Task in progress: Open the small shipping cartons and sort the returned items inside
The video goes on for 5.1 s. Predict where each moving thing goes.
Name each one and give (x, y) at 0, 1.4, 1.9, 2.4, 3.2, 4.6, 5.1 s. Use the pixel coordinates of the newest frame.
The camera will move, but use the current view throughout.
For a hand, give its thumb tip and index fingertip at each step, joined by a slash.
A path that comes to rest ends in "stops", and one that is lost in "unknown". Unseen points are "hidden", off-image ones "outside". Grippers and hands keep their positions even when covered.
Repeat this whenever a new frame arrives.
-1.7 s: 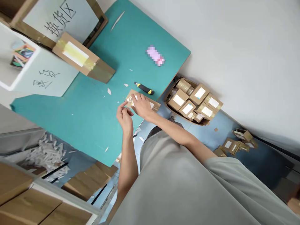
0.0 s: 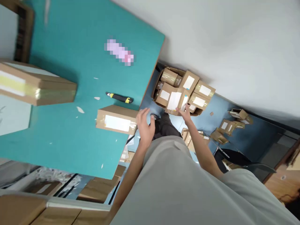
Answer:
small cardboard carton with white label: (117, 120) (117, 120) (117, 120) (117, 120) (117, 120) (69, 142) (18, 129)
small cardboard carton with blue-marked label: hidden (110, 119) (110, 119) (110, 119) hidden (76, 122) (28, 105)
larger cardboard carton with overlapping labels: (164, 94) (164, 94) (168, 98) (175, 103) (66, 155) (62, 163) (6, 154)
left hand: (153, 115)/(149, 108) (169, 111)/(166, 105) unknown

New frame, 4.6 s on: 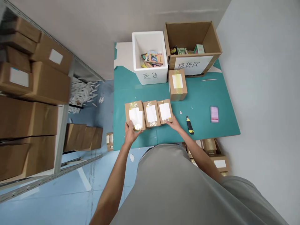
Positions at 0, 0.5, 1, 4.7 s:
small cardboard carton with white label: (151, 114) (153, 91) stops
small cardboard carton with blue-marked label: (165, 111) (166, 89) stops
larger cardboard carton with overlapping labels: (135, 116) (138, 92) stops
cardboard carton with yellow-taped label: (178, 84) (178, 84) (177, 83) (156, 130)
left hand: (144, 129)/(130, 119) (140, 106)/(135, 97) (166, 109)/(165, 102) (143, 141)/(144, 138)

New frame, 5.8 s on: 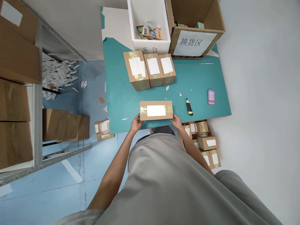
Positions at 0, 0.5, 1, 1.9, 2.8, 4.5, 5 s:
cardboard carton with yellow-taped label: (156, 111) (156, 110) (156, 112) (154, 113) (166, 111) (176, 115) (149, 111)
left hand: (143, 121)/(142, 113) (143, 115)/(143, 114) (140, 120)/(141, 120) (138, 113)/(138, 115) (155, 111)/(157, 115) (166, 124)/(163, 115) (138, 112)/(136, 110)
right hand: (169, 117)/(169, 112) (170, 111)/(169, 116) (171, 117)/(169, 120) (168, 112)/(168, 114) (180, 108)/(180, 104) unknown

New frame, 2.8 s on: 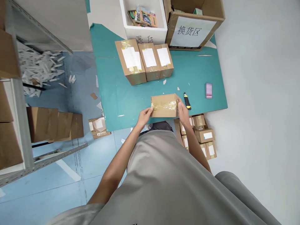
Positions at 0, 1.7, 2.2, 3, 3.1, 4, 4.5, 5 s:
cardboard carton with yellow-taped label: (165, 106) (174, 110) (147, 107) (138, 108) (142, 108) (175, 106) (166, 101) (156, 98)
left hand: (154, 106)/(155, 110) (164, 119)/(162, 111) (136, 108)/(133, 105) unknown

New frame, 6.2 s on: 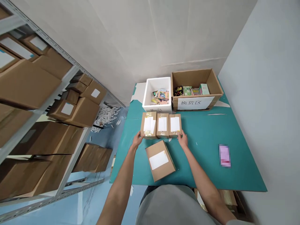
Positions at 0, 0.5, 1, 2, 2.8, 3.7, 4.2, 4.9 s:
small cardboard carton with white label: (163, 125) (169, 123) stops
small cardboard carton with blue-marked label: (175, 125) (182, 123) stops
larger cardboard carton with overlapping labels: (149, 124) (156, 122) stops
cardboard carton with yellow-taped label: (160, 161) (163, 162) (168, 165) (185, 162) (185, 162) (184, 162) (185, 164) (168, 166)
black and yellow utility knife: (194, 166) (194, 166) (190, 163) (201, 158) (178, 164) (176, 164) (192, 163) (179, 167)
left hand: (145, 133)/(144, 129) (161, 141)/(155, 142) (159, 151)/(159, 151) (166, 162)/(165, 159) (160, 162)/(161, 159) (174, 171)/(171, 159) (174, 172)/(171, 160) (160, 158)/(156, 159)
right hand: (175, 131)/(177, 129) (189, 152)/(196, 150) (187, 161)/(188, 161) (198, 159)/(201, 161) (178, 165)/(179, 162) (177, 164)/(178, 161) (197, 163)/(196, 165) (182, 170)/(179, 167)

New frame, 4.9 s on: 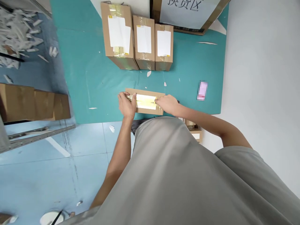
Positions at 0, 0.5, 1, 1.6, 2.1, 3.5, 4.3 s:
cardboard carton with yellow-taped label: (145, 102) (144, 104) (134, 97) (169, 98) (172, 99) (172, 100) (162, 99)
black and yellow utility knife: (158, 101) (171, 107) (163, 104) (193, 95) hidden (176, 118) (179, 105)
left hand: (135, 94)/(129, 95) (132, 95)/(126, 97) (113, 92)/(112, 99) (153, 95)/(152, 92) (163, 102)/(160, 96) (163, 103)/(160, 98) (176, 102)/(174, 93)
right hand: (162, 104)/(157, 103) (172, 109)/(171, 107) (153, 100)/(158, 103) (182, 93)/(185, 94) unknown

